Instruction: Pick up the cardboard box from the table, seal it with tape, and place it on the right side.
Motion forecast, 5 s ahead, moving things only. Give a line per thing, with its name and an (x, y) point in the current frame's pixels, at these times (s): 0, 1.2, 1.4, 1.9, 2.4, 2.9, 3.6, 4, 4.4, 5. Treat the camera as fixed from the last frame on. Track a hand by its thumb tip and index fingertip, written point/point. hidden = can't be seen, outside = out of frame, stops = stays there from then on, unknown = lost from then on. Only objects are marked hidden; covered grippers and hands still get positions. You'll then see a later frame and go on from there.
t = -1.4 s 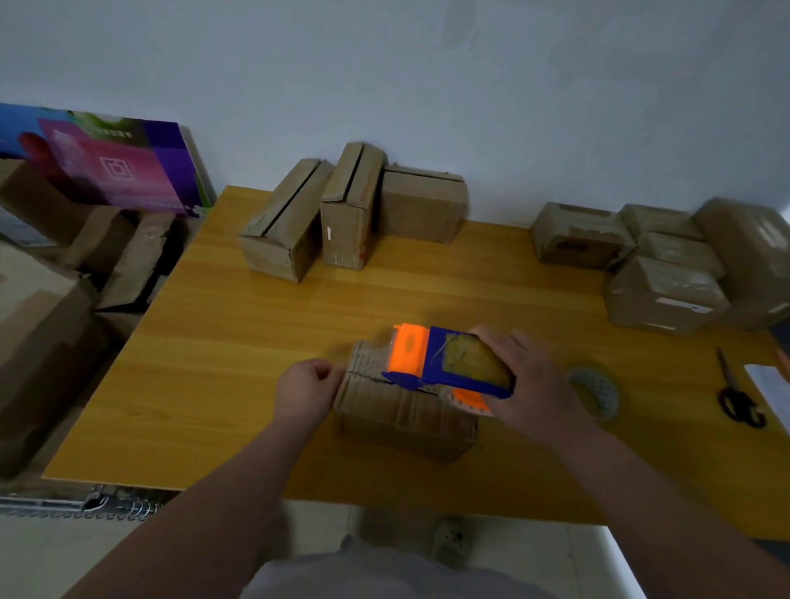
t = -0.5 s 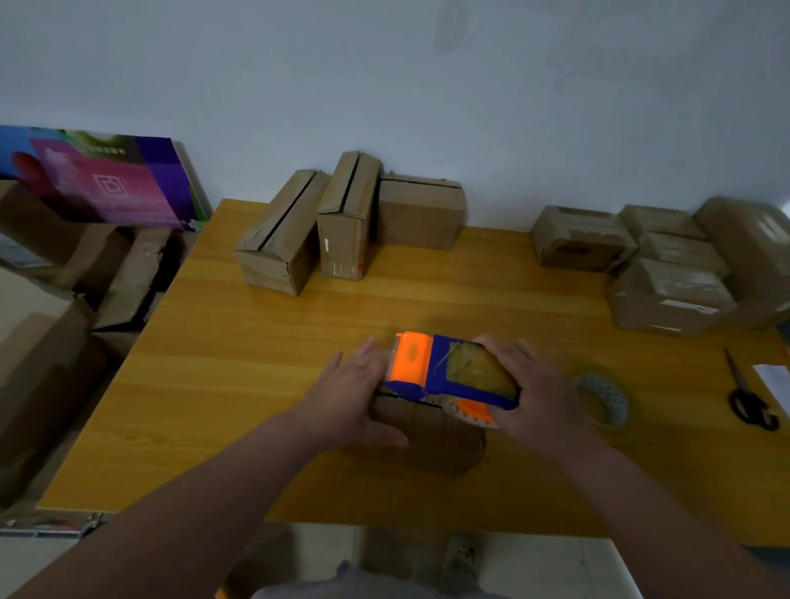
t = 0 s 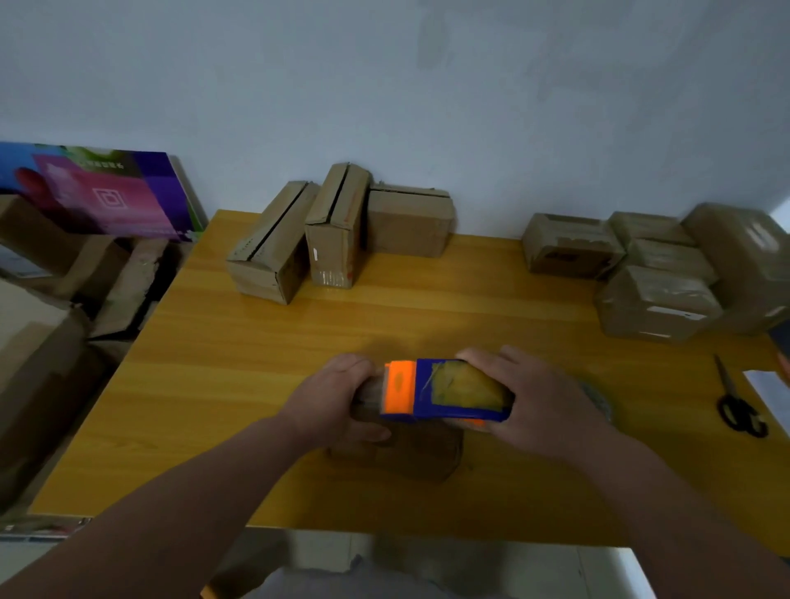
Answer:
small brown cardboard box with red-lettered label: (395, 430) (405, 418) (405, 418) (406, 417) (412, 420) (406, 420) (398, 420) (398, 414) (407, 399) (413, 397)
blue and orange tape dispenser: (446, 392) (521, 433) (520, 433) (548, 424) (526, 437) (529, 423) (515, 417) (520, 436) (553, 460) (573, 429)
left hand: (389, 434)/(386, 371) (473, 470)/(425, 367) (494, 476)/(449, 371) (483, 459)/(457, 373) (485, 469)/(462, 376) (475, 459)/(464, 376) (463, 456)/(463, 378) (461, 458)/(466, 379) (451, 456)/(467, 398) (435, 441)/(458, 369)
right hand: (457, 421)/(451, 347) (529, 456)/(522, 386) (529, 455)/(524, 384) (557, 453)/(542, 375) (533, 446)/(506, 395) (533, 414)/(487, 385) (512, 414)/(494, 389) (512, 427)/(513, 414) (539, 435)/(543, 403) (585, 413)/(580, 428)

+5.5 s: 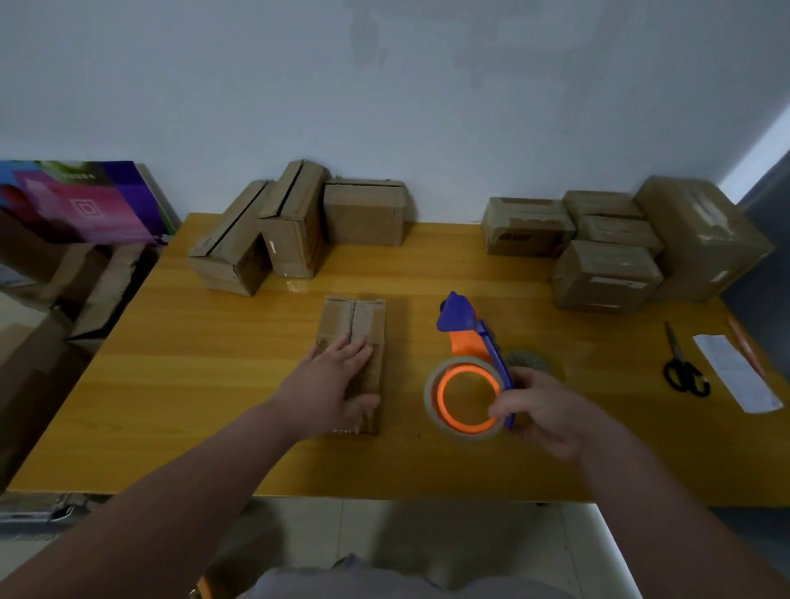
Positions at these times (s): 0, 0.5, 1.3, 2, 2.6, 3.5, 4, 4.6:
blue and orange tape dispenser: (469, 368) (448, 365) (416, 366) (435, 398) (424, 405) (417, 409) (419, 408) (428, 400)
left hand: (380, 396)/(373, 336) (392, 326)/(391, 337) (334, 343)/(331, 355) (287, 374)/(279, 397) (299, 384)/(300, 409) (310, 392)/(287, 369) (367, 423)/(351, 364) (369, 441)/(369, 367)
right hand: (480, 420)/(478, 395) (462, 420)/(466, 368) (436, 402)/(437, 325) (447, 428)/(444, 355) (433, 430)/(437, 363) (423, 432)/(434, 369) (426, 432)/(436, 367) (438, 421)/(439, 352)

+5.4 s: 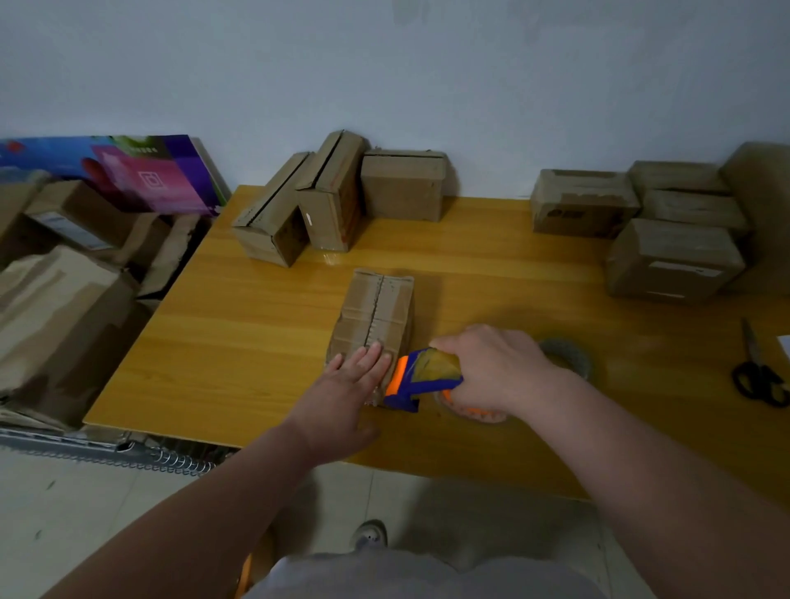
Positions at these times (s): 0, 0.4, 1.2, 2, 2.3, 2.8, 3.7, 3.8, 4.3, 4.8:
small brown cardboard box with red-lettered label: (372, 338) (372, 338) (362, 327) (357, 384) (353, 379) (351, 371) (359, 372) (358, 373) (354, 376) (352, 379)
blue and orange tape dispenser: (438, 382) (444, 421) (469, 414) (468, 418) (469, 420) (467, 423) (452, 438) stops
left hand: (383, 418)/(392, 344) (374, 411)/(391, 342) (362, 284)/(374, 283) (380, 310)/(399, 305) (378, 310)/(381, 298) (401, 326)/(381, 321) (340, 316)/(325, 289) (345, 318)/(314, 282) (346, 325)/(346, 297) (352, 337)/(357, 298)
right hand: (442, 383)/(425, 346) (444, 420)/(432, 377) (478, 446)/(460, 376) (459, 418)/(462, 395) (452, 405)/(449, 386) (440, 397)/(436, 386) (384, 322)/(390, 332) (389, 319)/(395, 337) (365, 328)/(357, 296) (363, 331)/(362, 295)

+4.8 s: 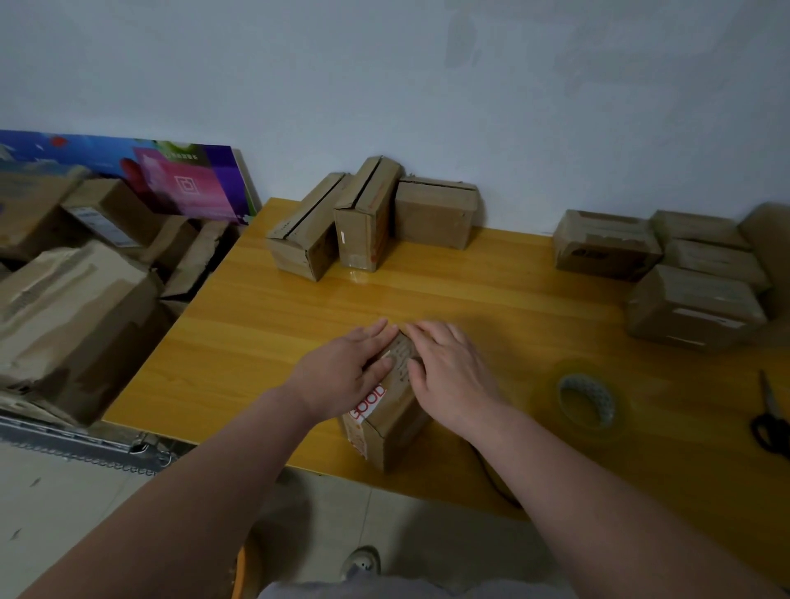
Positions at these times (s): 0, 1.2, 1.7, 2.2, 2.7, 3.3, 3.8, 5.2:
small brown cardboard box with red-lettered label: (385, 399) (395, 401) (394, 403) (392, 400) (393, 400) (394, 403) (396, 403) (390, 369)
blue and orange tape dispenser: (496, 474) (496, 474) (496, 474) (496, 474) (496, 474) (496, 474) (496, 474) (513, 389)
left hand: (393, 357)/(397, 320) (395, 387)/(392, 369) (394, 388)/(391, 371) (391, 390)/(381, 376) (391, 386)/(379, 374) (392, 389)/(378, 376) (397, 387)/(381, 375) (431, 386)/(398, 334)
right hand: (405, 353)/(405, 317) (425, 365)/(425, 338) (408, 405)/(401, 350) (410, 418)/(393, 321) (419, 410)/(385, 323) (425, 421)/(390, 339) (436, 424)/(395, 364) (545, 380)/(536, 370)

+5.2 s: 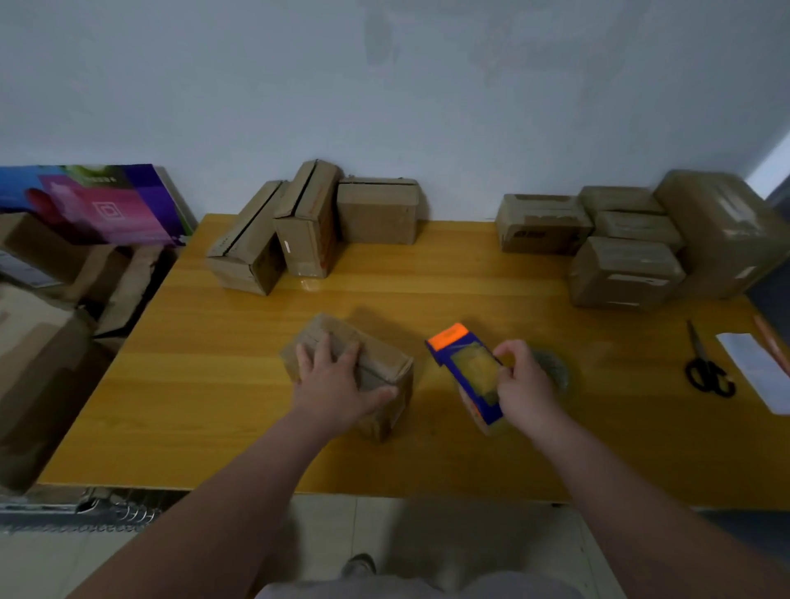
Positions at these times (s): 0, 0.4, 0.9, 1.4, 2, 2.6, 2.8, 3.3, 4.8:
small brown cardboard box with red-lettered label: (352, 374) (389, 369) (386, 363) stops
blue and orange tape dispenser: (470, 374) (474, 342) (440, 351) (429, 369) (465, 392) (454, 398) (453, 398) (452, 397) (492, 423)
left hand: (393, 385)/(354, 337) (375, 405)/(406, 364) (355, 312)/(372, 340) (366, 354)/(368, 353) (331, 361)/(328, 383) (333, 373)/(333, 399) (336, 376)/(337, 399) (326, 383)/(339, 371) (391, 432)/(400, 361)
right hand: (501, 360)/(491, 352) (475, 330)/(506, 320) (461, 390)/(461, 320) (444, 406)/(441, 332) (472, 433)/(466, 360) (470, 440)/(457, 371) (468, 440)/(458, 371) (463, 435)/(457, 370) (513, 454)/(479, 394)

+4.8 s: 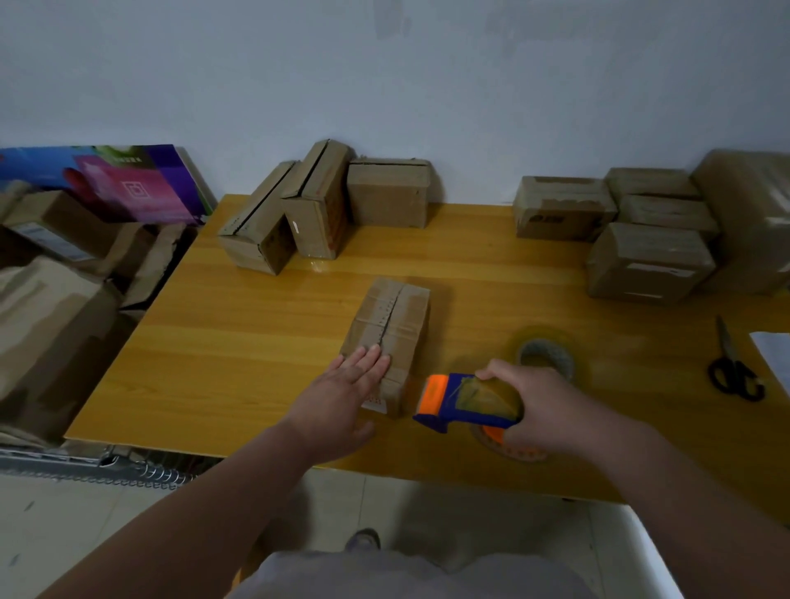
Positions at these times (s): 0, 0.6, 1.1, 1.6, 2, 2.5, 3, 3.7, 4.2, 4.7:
small brown cardboard box with red-lettered label: (386, 345) (386, 344) (386, 344) (363, 337) (361, 367) (375, 364) (368, 360) stops
blue and orange tape dispenser: (475, 410) (456, 420) (478, 456) (478, 420) (475, 430) (473, 438) (449, 437) stops
left hand: (379, 413)/(392, 344) (367, 378)/(394, 334) (370, 369)/(393, 330) (359, 274)/(372, 272) (379, 302)/(383, 308) (398, 328)/(393, 313) (376, 382)/(394, 330) (363, 395)/(392, 348) (367, 393)/(395, 350) (361, 355)/(387, 347)
right hand: (497, 443)/(468, 381) (464, 404)/(452, 379) (466, 433)/(479, 403) (485, 438)/(484, 403) (486, 460)/(485, 431) (453, 398)/(456, 382) (436, 365)/(438, 333) (398, 364)/(413, 353) (407, 335)/(423, 357) (392, 346)/(384, 318)

